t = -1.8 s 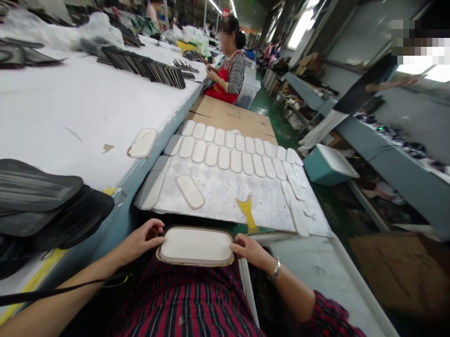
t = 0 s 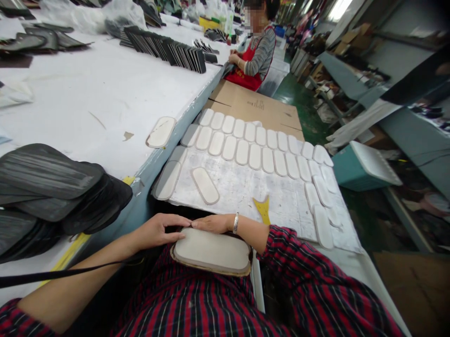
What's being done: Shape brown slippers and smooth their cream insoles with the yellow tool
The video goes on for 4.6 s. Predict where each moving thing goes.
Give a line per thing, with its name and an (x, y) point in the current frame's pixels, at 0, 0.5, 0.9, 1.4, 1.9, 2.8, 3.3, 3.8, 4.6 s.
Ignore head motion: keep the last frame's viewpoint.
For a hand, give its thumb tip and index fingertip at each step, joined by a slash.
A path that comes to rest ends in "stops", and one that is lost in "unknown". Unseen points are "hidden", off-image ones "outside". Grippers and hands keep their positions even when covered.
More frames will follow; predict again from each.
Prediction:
left hand: (183, 236)/(190, 225) (196, 259)/(207, 234) (223, 293)/(229, 271) (223, 277)/(230, 272) (223, 285)/(230, 272) (221, 266)/(233, 257) (201, 264)/(201, 259) (193, 261)/(200, 256) (172, 255)/(178, 250)
right hand: (191, 225)/(184, 227) (238, 218)/(227, 217) (247, 286)/(248, 296) (235, 274)/(233, 287) (235, 274)/(239, 291) (226, 264)/(221, 279) (218, 265)/(212, 279) (203, 258)/(196, 284) (183, 252)/(168, 286)

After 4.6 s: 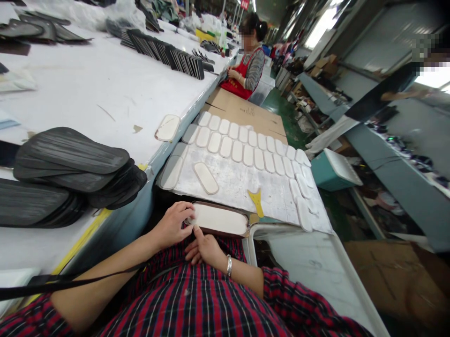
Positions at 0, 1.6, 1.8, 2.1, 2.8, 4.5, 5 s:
yellow forked tool: (257, 201) (258, 199) (267, 202) (271, 214) (250, 222) hidden hidden
left hand: (189, 224)/(193, 221) (238, 241)/(241, 212) (238, 240)/(241, 213) (236, 238)/(240, 212) (236, 244)/(244, 209) (236, 234)/(250, 211) unknown
right hand: (195, 226)/(183, 253) (258, 209)/(261, 208) (265, 217)/(264, 214) (274, 225)/(266, 227) (252, 209)/(253, 218) unknown

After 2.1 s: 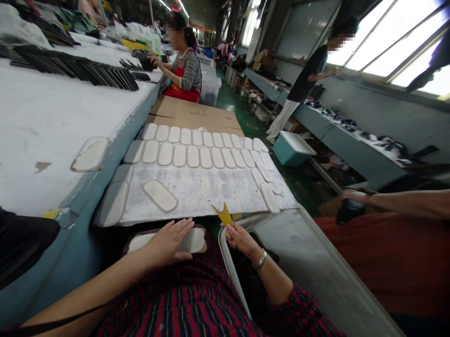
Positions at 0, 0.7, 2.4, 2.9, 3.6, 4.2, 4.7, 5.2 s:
yellow forked tool: (225, 216) (208, 230) hidden hidden (227, 248) (210, 250) (205, 243) (216, 228)
left hand: (190, 257)/(194, 225) (193, 263)/(198, 220) (191, 252)/(202, 220) unknown
right hand: (228, 227)/(224, 231) (206, 217)/(212, 225) unknown

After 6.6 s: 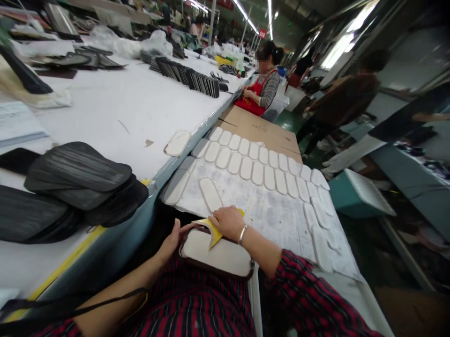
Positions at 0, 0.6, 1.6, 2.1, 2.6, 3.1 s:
yellow forked tool: (216, 231) (205, 226) (237, 320) (166, 295) (164, 286) (170, 290)
left hand: (181, 219)/(200, 224) (188, 227)/(195, 235) (195, 236)/(201, 228) (167, 231)/(192, 229) (189, 219)/(204, 228) (208, 234)/(203, 237)
right hand: (209, 217)/(217, 222) (189, 221)/(198, 221) (235, 307)/(233, 304) (175, 273)/(170, 284) (176, 265)/(168, 273) (183, 268)/(177, 274)

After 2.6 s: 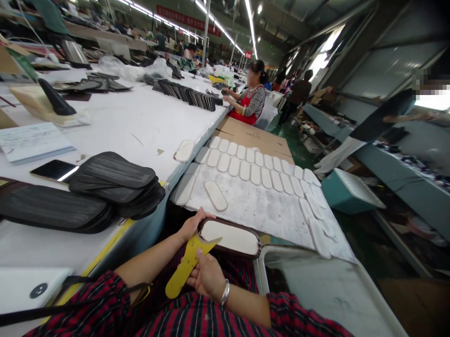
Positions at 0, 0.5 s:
left hand: (204, 208)/(216, 217) (221, 219)/(216, 223)

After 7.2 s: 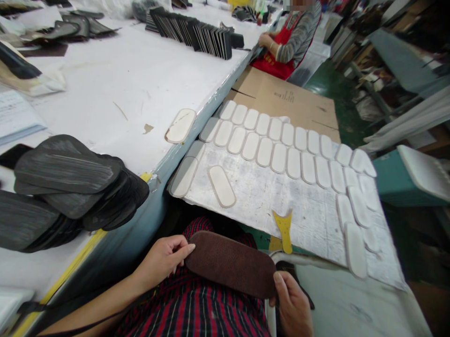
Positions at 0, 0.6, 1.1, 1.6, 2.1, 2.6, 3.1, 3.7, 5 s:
brown oval cover piece: (231, 265) (229, 261) (226, 260) (225, 260) (229, 267) (228, 266) (227, 262) (229, 256) (230, 261)
right hand: (276, 275)/(273, 287) (275, 272)/(273, 289) (274, 271)/(273, 285) (274, 270)/(277, 286) (270, 274)/(273, 291) (269, 276)/(274, 294) (273, 272)/(275, 289) (265, 285)/(276, 304) (292, 285)/(284, 300)

